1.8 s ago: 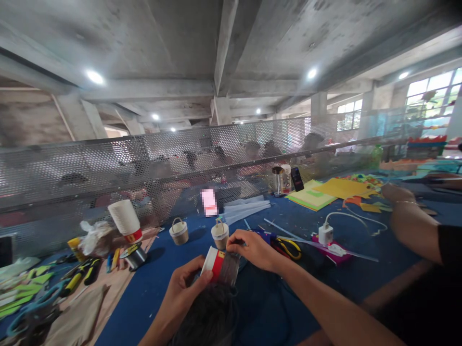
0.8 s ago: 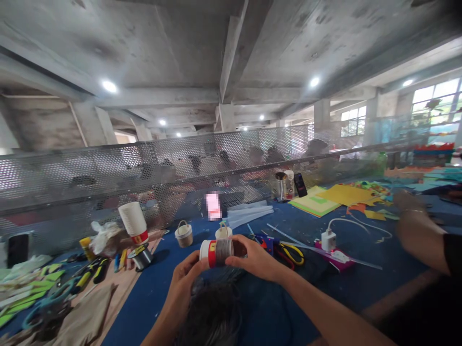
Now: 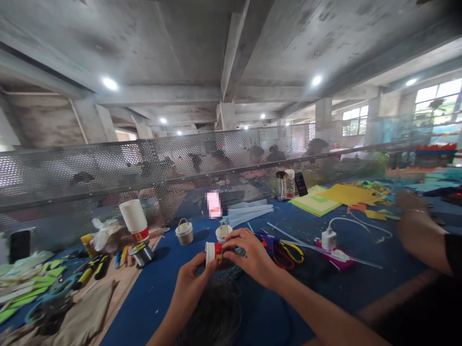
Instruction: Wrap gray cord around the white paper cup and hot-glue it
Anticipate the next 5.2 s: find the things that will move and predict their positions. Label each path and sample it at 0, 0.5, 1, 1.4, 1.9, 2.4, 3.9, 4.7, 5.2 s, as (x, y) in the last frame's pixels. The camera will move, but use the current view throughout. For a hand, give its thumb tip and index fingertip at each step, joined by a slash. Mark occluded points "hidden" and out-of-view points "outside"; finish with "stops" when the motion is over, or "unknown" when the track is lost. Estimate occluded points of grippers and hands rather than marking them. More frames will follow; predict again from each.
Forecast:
white paper cup with red band and cord wrapping: (219, 255) (217, 255) (211, 250) (211, 250) (207, 252) (208, 250) (208, 244) stops
blue hot glue gun: (267, 241) (267, 241) (267, 241) (267, 241) (268, 242) (272, 243) (239, 252) (238, 257) (238, 256)
left hand: (217, 261)/(221, 258) (217, 260)/(220, 259) (207, 253)/(211, 250) (208, 255)/(210, 255) (207, 255)/(209, 255) (207, 254)/(209, 252) (208, 253)/(212, 250) (206, 251)/(210, 248) (207, 252)/(210, 245)
right hand: (225, 255)/(223, 249) (227, 257)/(225, 257) (256, 238)/(253, 240) (285, 242)/(288, 249) (265, 240)/(276, 253) (270, 238)/(276, 248) (239, 262)/(242, 261) (239, 266)/(243, 266) (239, 264)/(243, 266)

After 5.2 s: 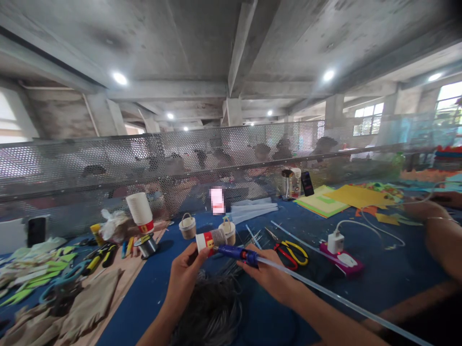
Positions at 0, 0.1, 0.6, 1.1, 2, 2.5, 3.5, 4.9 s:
blue hot glue gun: (240, 255) (240, 254) (242, 253) (243, 251) (244, 248) (244, 248) (245, 246) (240, 254)
right hand: (241, 262)/(245, 264) (241, 262)/(246, 263) (241, 261)/(244, 261) (242, 260)/(244, 259) (242, 257)/(247, 254) (243, 256)/(248, 254) (244, 254)/(247, 252) (241, 262)/(243, 260)

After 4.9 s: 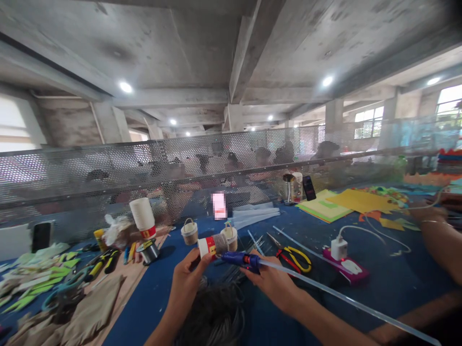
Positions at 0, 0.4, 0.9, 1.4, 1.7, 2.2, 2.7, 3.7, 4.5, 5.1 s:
white paper cup with red band and cord wrapping: (212, 246) (212, 246) (214, 249) (218, 248) (218, 249) (216, 247) (216, 248) (218, 252) (222, 258) (225, 261)
blue hot glue gun: (242, 260) (242, 261) (245, 256) (255, 241) (268, 232) (292, 252) (292, 255) (295, 255) stops
left hand: (210, 254)/(214, 252) (210, 254)/(213, 253) (214, 258)/(217, 251) (218, 261)/(222, 259) (216, 262)/(220, 258) (217, 262)/(219, 254) (218, 261)/(219, 255) (217, 261)/(221, 253) (222, 265)/(225, 266) (225, 269)/(228, 269)
right hand: (243, 268)/(245, 267) (242, 269)/(246, 268) (244, 266)/(248, 264) (249, 250)/(250, 262) (260, 240)/(265, 248) (288, 241)/(285, 248) (292, 240)/(289, 254) (227, 266)/(228, 260) (238, 257)/(237, 260) (236, 258)/(237, 259)

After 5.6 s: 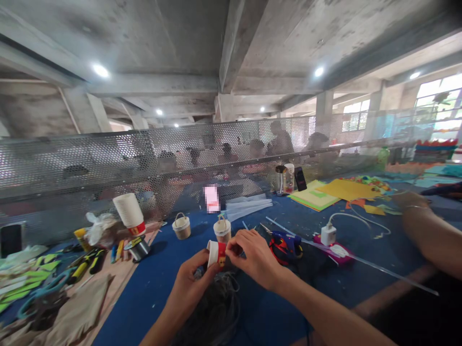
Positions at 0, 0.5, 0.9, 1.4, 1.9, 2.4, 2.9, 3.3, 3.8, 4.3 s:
left hand: (221, 263)/(222, 267) (220, 263)/(223, 266) (214, 259)/(219, 253) (218, 261)/(221, 253) (217, 261)/(220, 252) (216, 260)/(221, 252) (216, 261)/(220, 254) (217, 260)/(220, 259) (217, 259)/(221, 253) (216, 260)/(221, 251)
right hand: (231, 251)/(231, 252) (242, 235)/(240, 232) (237, 252)/(226, 252) (237, 252)/(224, 249) (238, 253)/(224, 251) (238, 252)/(224, 247) (237, 253)/(224, 249) (238, 253)/(224, 248) (238, 253)/(225, 248) (238, 257)/(223, 252)

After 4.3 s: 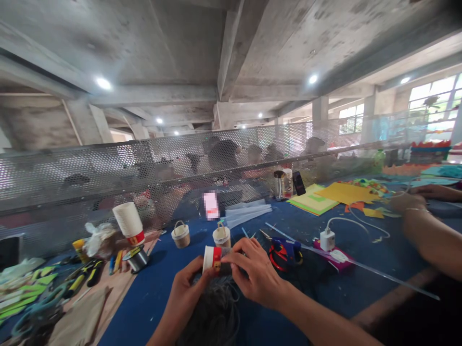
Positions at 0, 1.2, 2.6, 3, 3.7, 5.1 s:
white paper cup with red band and cord wrapping: (217, 260) (217, 261) (216, 261) (216, 261) (216, 261) (205, 265)
left hand: (215, 268)/(220, 260) (215, 269)/(220, 261) (214, 266)/(219, 261) (215, 267)/(219, 262) (214, 266)/(220, 259) (200, 265)/(200, 257)
right hand: (236, 265)/(222, 260) (234, 268)/(218, 264) (233, 272)/(219, 269) (233, 271)/(220, 267) (234, 270)/(220, 265) (232, 261)/(234, 265)

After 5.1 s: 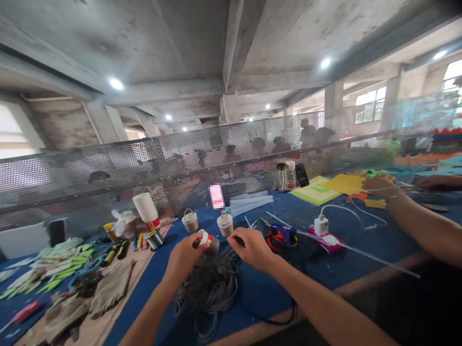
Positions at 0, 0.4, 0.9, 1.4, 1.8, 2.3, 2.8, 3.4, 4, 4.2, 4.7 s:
white paper cup with red band and cord wrapping: (208, 243) (203, 238) stops
bundle of gray cord: (207, 287) (207, 287) (207, 287) (215, 284) (214, 284) (216, 283) (216, 278) (212, 280) (210, 274) stops
left hand: (205, 244)/(205, 238) (202, 237)/(205, 234) (207, 237)/(206, 234) (216, 270)/(222, 260) (214, 259)/(218, 257) (213, 253)/(215, 248) (212, 261)/(217, 253) (207, 247)/(209, 249) (204, 245)/(207, 245) (200, 243)/(206, 241) (198, 242)/(191, 265)
right hand: (230, 240)/(233, 244) (230, 240)/(233, 244) (229, 243)/(231, 246) (232, 267)/(237, 264) (231, 262)/(230, 260) (229, 245)/(229, 248) (241, 222)/(241, 228) (223, 257)/(227, 251) (226, 255)/(225, 252) (226, 272)/(224, 263) (234, 229)/(232, 234)

